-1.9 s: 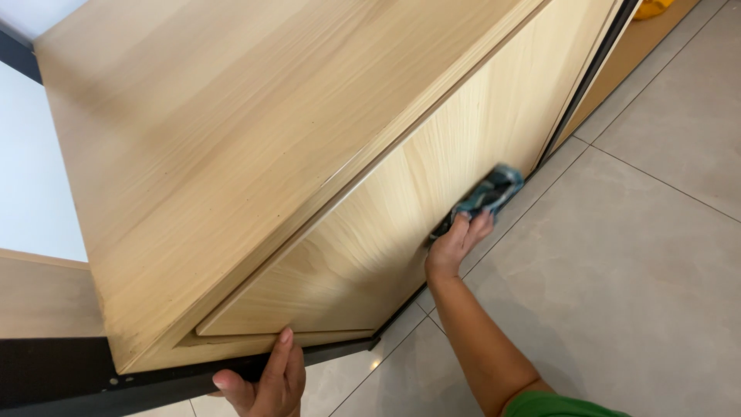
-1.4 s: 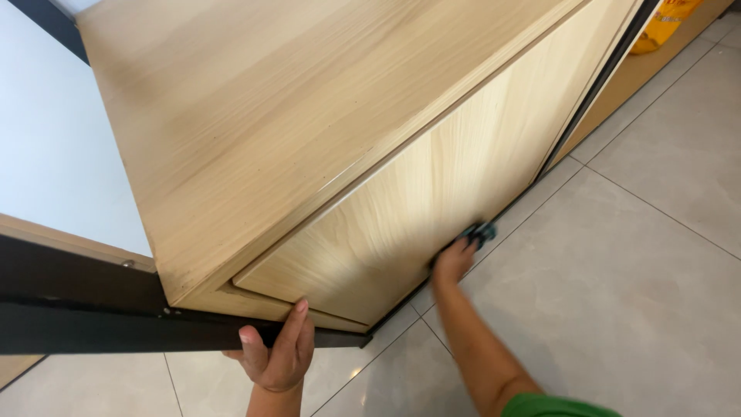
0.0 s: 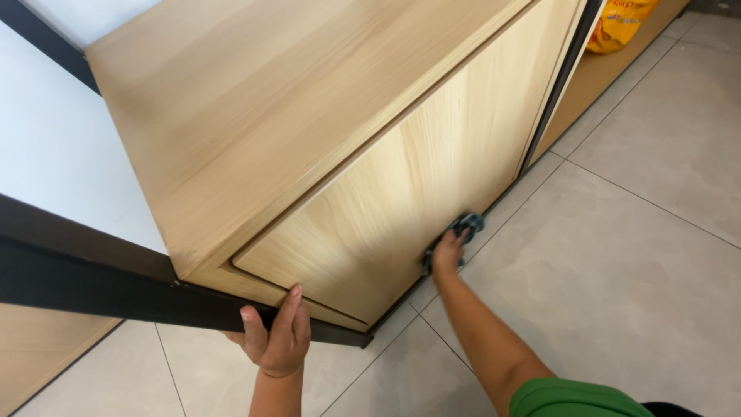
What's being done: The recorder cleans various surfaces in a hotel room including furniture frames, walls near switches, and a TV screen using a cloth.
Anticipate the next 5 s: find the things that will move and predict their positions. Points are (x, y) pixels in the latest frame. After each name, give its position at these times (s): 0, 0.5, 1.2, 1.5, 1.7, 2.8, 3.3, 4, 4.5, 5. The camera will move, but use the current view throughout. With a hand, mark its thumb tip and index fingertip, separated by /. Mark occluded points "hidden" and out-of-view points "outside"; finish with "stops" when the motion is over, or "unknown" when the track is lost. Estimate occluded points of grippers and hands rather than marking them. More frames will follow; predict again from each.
blue plaid cloth: (456, 236) (423, 167) (392, 216) (487, 191) (386, 283) (348, 237) (245, 272) (372, 365) outside outside
light wood cabinet door: (411, 191) (411, 191) (411, 191) (411, 191) (411, 191) (411, 191) (441, 166) (452, 197) (648, 260) (728, 211)
left hand: (293, 291)/(299, 289) (292, 276)/(302, 278) (284, 282)/(287, 281) (280, 292)/(282, 284) (271, 297)/(265, 292) (280, 297)/(220, 302) (238, 327)/(142, 281) (196, 306)/(127, 250) (137, 311)/(65, 258) (218, 362)/(138, 320)
right hand: (446, 229)/(454, 226) (389, 209)/(423, 180) (367, 252)/(404, 206) (481, 181)/(500, 179) (365, 291)/(402, 270) (326, 273)/(343, 221) (250, 296)/(242, 226) outside/(349, 321) outside outside

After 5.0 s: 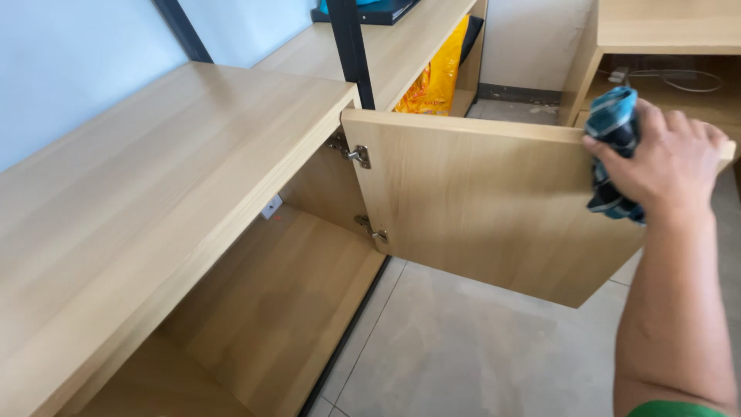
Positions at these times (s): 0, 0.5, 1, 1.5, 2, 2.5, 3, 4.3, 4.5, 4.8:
blue plaid cloth: (614, 151) (388, 109) (494, 119) (494, 133) (409, 118) (545, 169) (626, 195) (446, 170) (391, 172) (414, 175)
light wood cabinet door: (504, 208) (487, 179) stops
left hand: (200, 376)/(142, 352) (284, 186)/(292, 135) (291, 169)/(311, 125) (348, 166)/(383, 132) (352, 167)/(379, 128) (354, 157)/(374, 115) (350, 161)/(373, 120) (353, 141)/(373, 126) (354, 145)/(372, 128) (351, 151)/(374, 138)
right hand: (582, 145)/(637, 111) (394, 135)/(390, 88) (488, 138)/(499, 96) (486, 153)/(504, 113) (410, 135)/(418, 109) (537, 169)/(571, 166) (609, 184)/(646, 186) (421, 181)/(435, 164) (383, 187)/(380, 166) (412, 188)/(409, 167)

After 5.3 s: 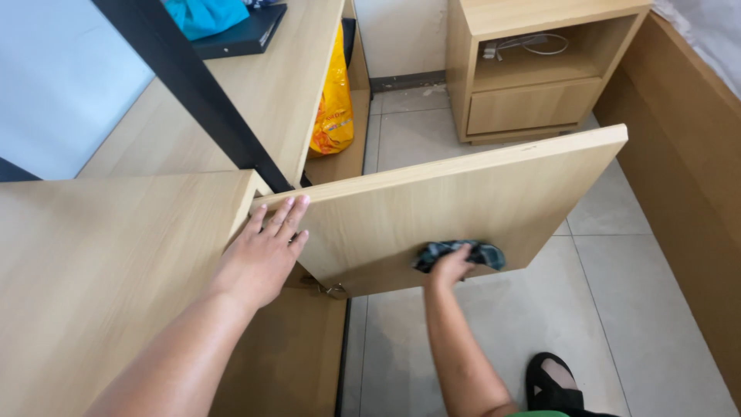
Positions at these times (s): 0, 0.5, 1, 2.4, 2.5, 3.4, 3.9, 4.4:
blue plaid cloth: (459, 255) (563, 225) (516, 184) (517, 233) (488, 213) (383, 282) (344, 277) hidden
left hand: (278, 255)/(303, 228) (290, 268)/(307, 232) (296, 268)/(311, 231) (300, 276)/(309, 245) (299, 276)/(308, 245) (284, 266)/(294, 252) (281, 275)/(283, 267) (301, 320)/(295, 315)
right hand: (473, 237)/(477, 252) (559, 218)/(577, 223) (506, 195)/(532, 183) (496, 231)/(525, 238) (453, 227)/(485, 223) (393, 307)/(383, 298) (364, 297)/(345, 288) (350, 322)/(333, 319)

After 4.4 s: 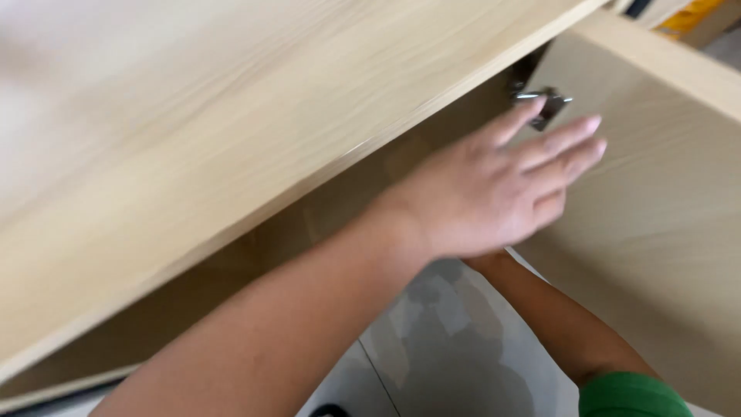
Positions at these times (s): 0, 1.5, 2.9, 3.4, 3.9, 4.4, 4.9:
blue plaid cloth: hidden (363, 159) (207, 307) outside outside (284, 219) (231, 297)
left hand: (479, 203)/(472, 194) outside outside outside outside outside outside
right hand: (454, 235)/(440, 220) (330, 216)/(339, 182) (230, 334)/(217, 305) outside outside (297, 267)/(278, 243) (273, 320)/(245, 305)

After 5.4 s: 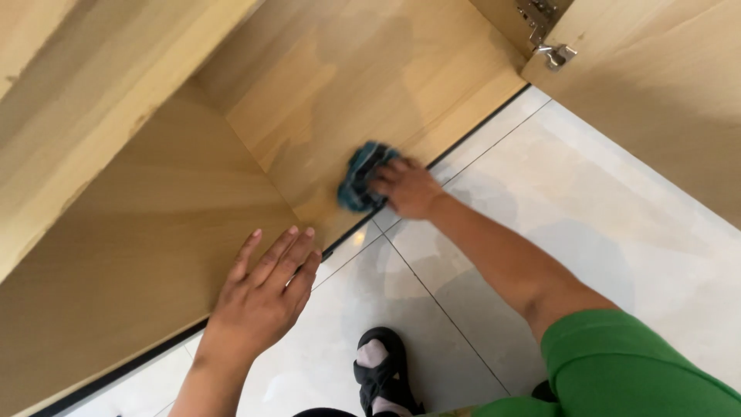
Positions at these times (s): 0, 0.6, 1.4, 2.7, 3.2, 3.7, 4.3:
blue plaid cloth: (366, 176) (356, 154) (352, 159) (522, 221) outside outside (599, 160)
light wood cabinet door: (654, 98) (654, 98) (654, 98) (654, 98) outside outside (716, 97)
left hand: (306, 275)/(312, 255) (292, 268)/(297, 256) (390, 175)/(381, 146) (511, 250)/(518, 210) outside outside (620, 209)/(579, 149)
right hand: (394, 201)/(376, 180) (386, 181)/(367, 167) (461, 177)/(475, 144) (608, 176)/(599, 159) outside outside/(737, 145) (684, 153)/(685, 174)

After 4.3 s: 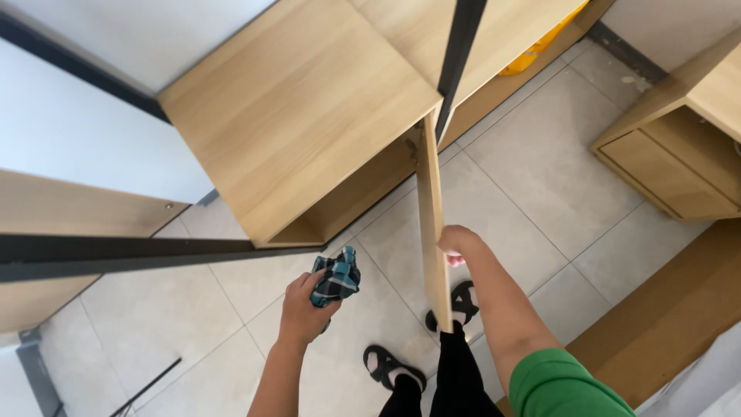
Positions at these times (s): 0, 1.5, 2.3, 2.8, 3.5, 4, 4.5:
blue plaid cloth: (336, 278) outside outside outside hidden hidden hidden
light wood cabinet door: (432, 226) (254, 344) hidden hidden hidden hidden hidden
left hand: (339, 303)/(327, 272) outside outside outside outside unknown
right hand: (440, 244)/(444, 254) outside outside outside unknown

